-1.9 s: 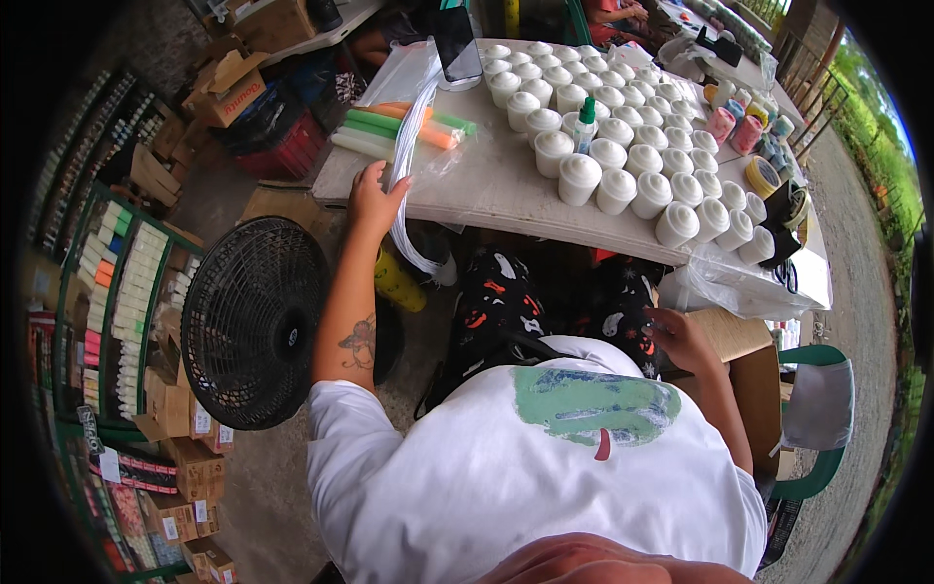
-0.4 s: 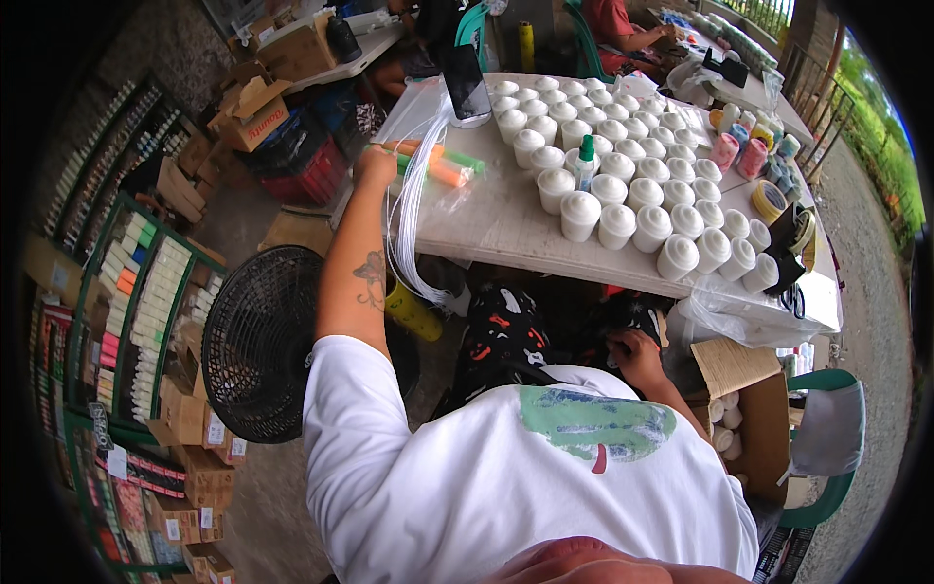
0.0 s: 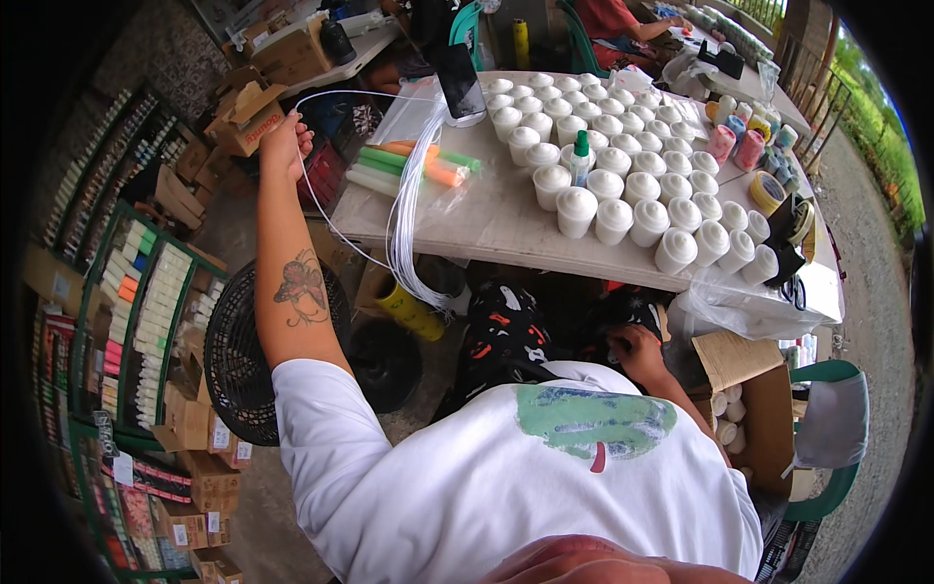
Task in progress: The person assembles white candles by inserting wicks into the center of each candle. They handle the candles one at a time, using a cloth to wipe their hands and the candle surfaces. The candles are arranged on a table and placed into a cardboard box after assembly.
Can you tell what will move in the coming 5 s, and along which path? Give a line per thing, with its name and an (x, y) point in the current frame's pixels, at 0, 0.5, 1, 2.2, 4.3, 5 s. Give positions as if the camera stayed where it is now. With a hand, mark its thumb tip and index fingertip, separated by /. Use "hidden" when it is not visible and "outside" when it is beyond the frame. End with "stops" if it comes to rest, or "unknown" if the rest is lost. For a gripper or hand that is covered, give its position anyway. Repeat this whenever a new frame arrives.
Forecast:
single white wick strand: (304, 168) (545, 257) (650, 336) (580, 268) stops
small spray bottle with green cap: (581, 159) (581, 159) (581, 159) (608, 126) hidden (732, 172)
left hand: (293, 111)/(301, 116) (536, 357)/(563, 336) outside (463, 169)/(514, 157) (619, 138)/(643, 121) (572, 94)/(564, 67)
right hand: (613, 344)/(612, 334) (628, 248)/(556, 262) (699, 264)/(672, 249) (596, 119)/(611, 91) (628, 173)/(644, 123) (578, 226)/(554, 206)

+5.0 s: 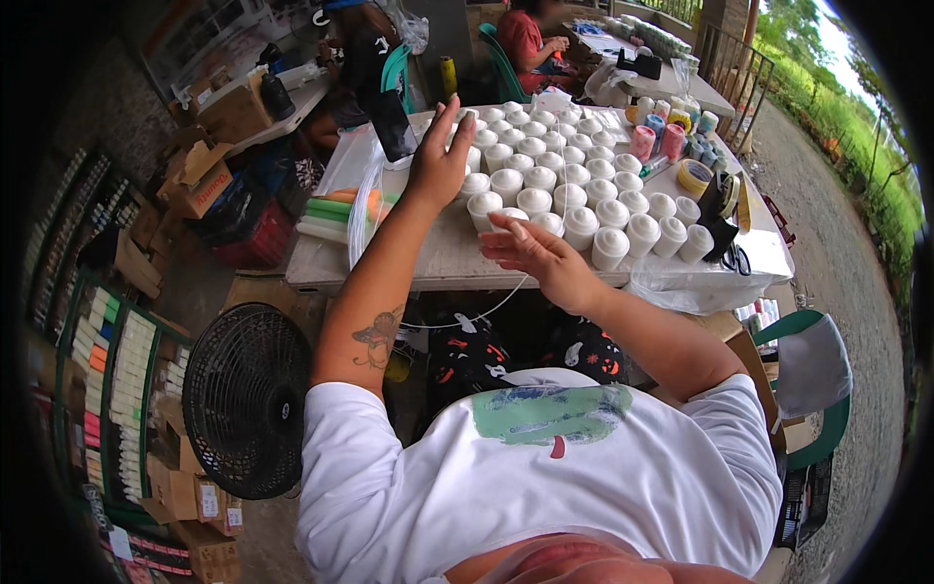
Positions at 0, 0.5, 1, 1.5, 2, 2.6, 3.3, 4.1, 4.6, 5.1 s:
single white wick strand: (522, 280) (522, 280) (522, 280) (522, 280) (522, 280) (511, 304) (551, 254) (572, 340) (565, 376) (567, 323)
left hand: (498, 124)/(490, 100) (472, 289)/(507, 250) (565, 343)/(590, 290) (630, 343)/(650, 300) (446, 206)/(553, 217) (477, 322)/(472, 315) (342, 288)/(341, 265) (275, 325)/(279, 310) (339, 270)/(319, 241) (395, 222)/(368, 187)
right hand: (516, 239)/(494, 227) (526, 264)/(511, 248) (516, 335)/(467, 312) (486, 296)/(469, 290) (467, 333)/(419, 309) (529, 309)/(512, 293) (638, 243)/(633, 231) (669, 326)/(671, 315) (662, 328)/(658, 319) (697, 291)/(694, 281)

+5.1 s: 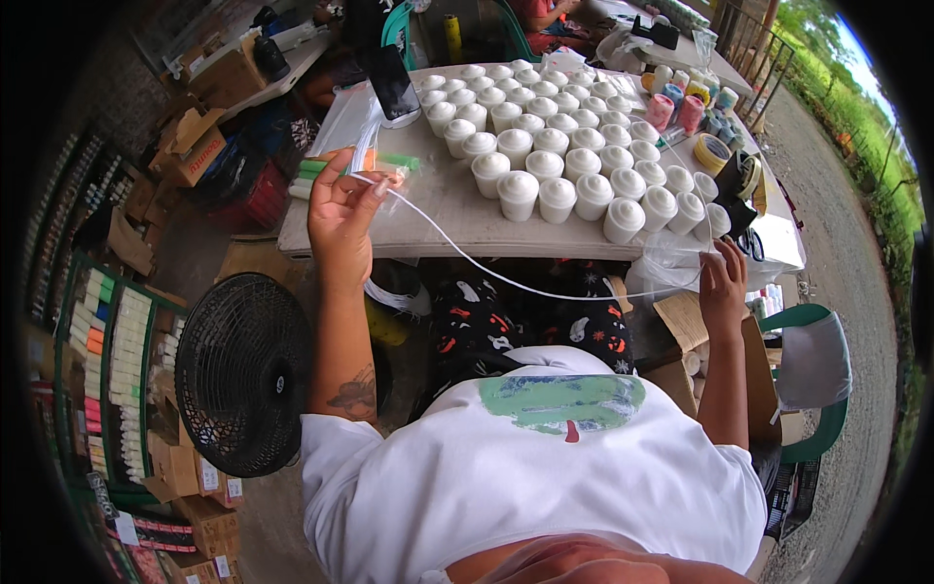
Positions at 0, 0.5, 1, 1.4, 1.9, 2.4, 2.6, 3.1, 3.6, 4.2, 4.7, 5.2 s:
single white wick strand: (569, 298) (574, 287) (565, 295) (540, 285) (538, 279) (544, 273) (541, 277) (535, 273) (575, 294) (593, 301) (594, 302) (600, 285)
dark gray cloth: (763, 467) (763, 467) (763, 467) (763, 467) (763, 467) (747, 451) (747, 451) (747, 453) (753, 453) (765, 454) hidden hidden
left hand: (379, 191)/(349, 154) (337, 222)/(324, 201) (338, 228)/(330, 208) (325, 216)/(323, 198) (322, 202)/(321, 186) (320, 199)/(318, 183) (325, 198)/(324, 181) (322, 200)/(322, 185) (354, 205)/(354, 194) (422, 231)/(416, 226) (386, 256)/(383, 250) (418, 257)/(386, 222)
right hand: (703, 267)/(700, 257) (647, 317)/(667, 287) (638, 321)/(651, 297) (649, 399)/(674, 369) (683, 403)/(701, 394) (739, 453)/(745, 463) (737, 452)/(743, 462) (740, 452)/(741, 467) (770, 407)/(794, 405) (704, 178)/(712, 167) (690, 156)/(689, 156) (696, 199)/(684, 183)

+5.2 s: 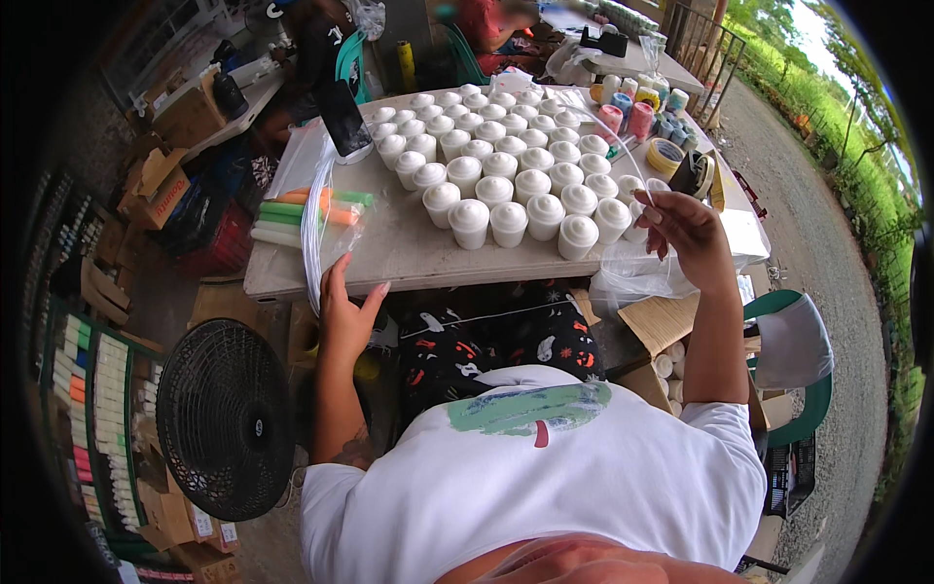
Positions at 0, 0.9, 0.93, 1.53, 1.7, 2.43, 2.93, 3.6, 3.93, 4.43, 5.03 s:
single white wick strand: (562, 304) (609, 360) (609, 364) (572, 311) (574, 311) (552, 304) (553, 303) (583, 294) (603, 295) (569, 299) (569, 299)
white candle: (442, 203) (442, 203) (442, 203) (442, 203) (442, 202) (429, 220) (434, 235) (420, 215) (419, 228) (410, 222) (407, 220)
left hand: (381, 291)/(347, 259) (499, 293)/(499, 288) (499, 297)/(499, 292) (443, 237)/(414, 189) (448, 225)/(427, 178) (432, 238)/(408, 201) (441, 245)/(415, 217) (434, 227)/(403, 207) (433, 243)/(404, 215) (426, 235)/(397, 205) (424, 234)/(393, 201)
right hand: (651, 209)/(637, 194) (558, 321)/(555, 309) (556, 324)/(554, 314) (580, 307)/(572, 298) (582, 304)/(575, 296) (573, 313)/(573, 306) (573, 315)/(574, 308) (640, 97)/(645, 98) (665, 157)/(666, 148) (749, 359)/(753, 354) (696, 432)/(699, 432)

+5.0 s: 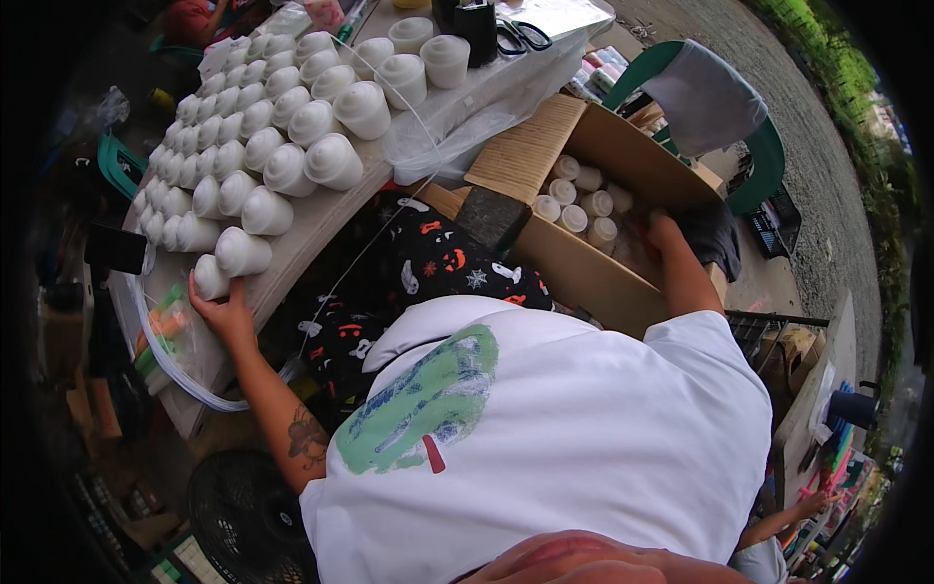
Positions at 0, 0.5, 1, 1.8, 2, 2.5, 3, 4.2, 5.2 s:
white candle: (212, 276) (212, 273) (214, 273) (227, 268) (218, 278) (211, 283) (249, 288) (243, 301) (223, 353)
dark gray cloth: (711, 238) (711, 238) (711, 238) (711, 238) (693, 239) (721, 169) (203, 325) (223, 360) (565, 4)
left hand: (235, 269)/(194, 270) (236, 268)/(196, 269) (240, 269)/(198, 269) (252, 257)/(205, 268) (246, 263)/(200, 273) (238, 259)/(194, 275) (293, 283)/(231, 254) (284, 283)/(221, 269) (259, 340)/(211, 325)
right hand: (648, 229)/(652, 226) (637, 237)/(642, 236) (632, 247)/(640, 252) (686, 224)/(687, 211) (706, 214)/(729, 194) (739, 140)/(733, 141) (281, 267)/(239, 236) (275, 307)/(232, 327) outside

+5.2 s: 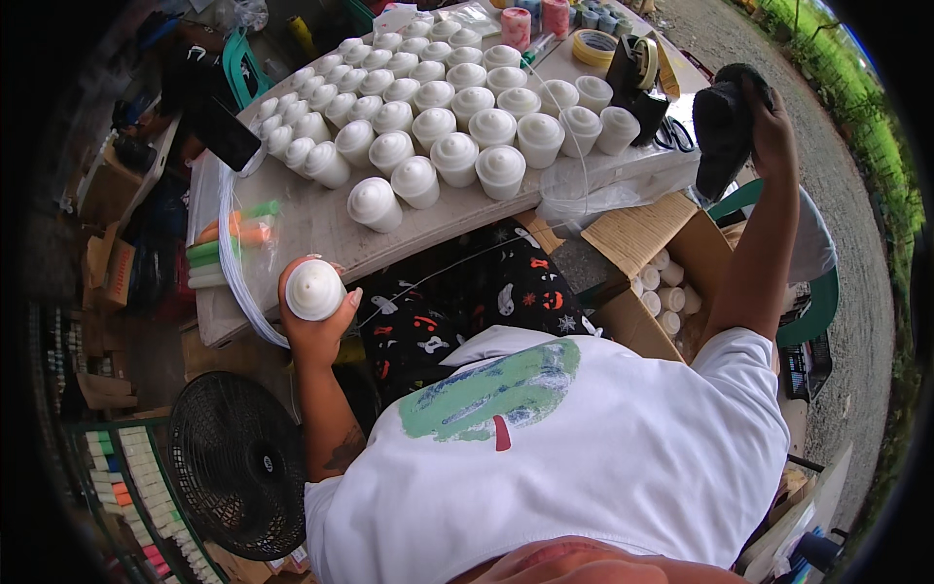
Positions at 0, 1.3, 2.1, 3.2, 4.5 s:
white candle: (314, 289) (344, 270) (325, 284) (283, 251) (360, 283)
dark gray cloth: (724, 128) (642, 237) stops
left hand: (354, 293)/(311, 257) (388, 285)/(341, 247) (360, 285)/(319, 257) (306, 238)/(278, 227) (390, 287)/(342, 252)
right hand: (743, 80)/(736, 80) (612, 93)/(613, 89) (730, 125)/(733, 119) (686, 350)/(694, 348) (468, 292)/(418, 272)

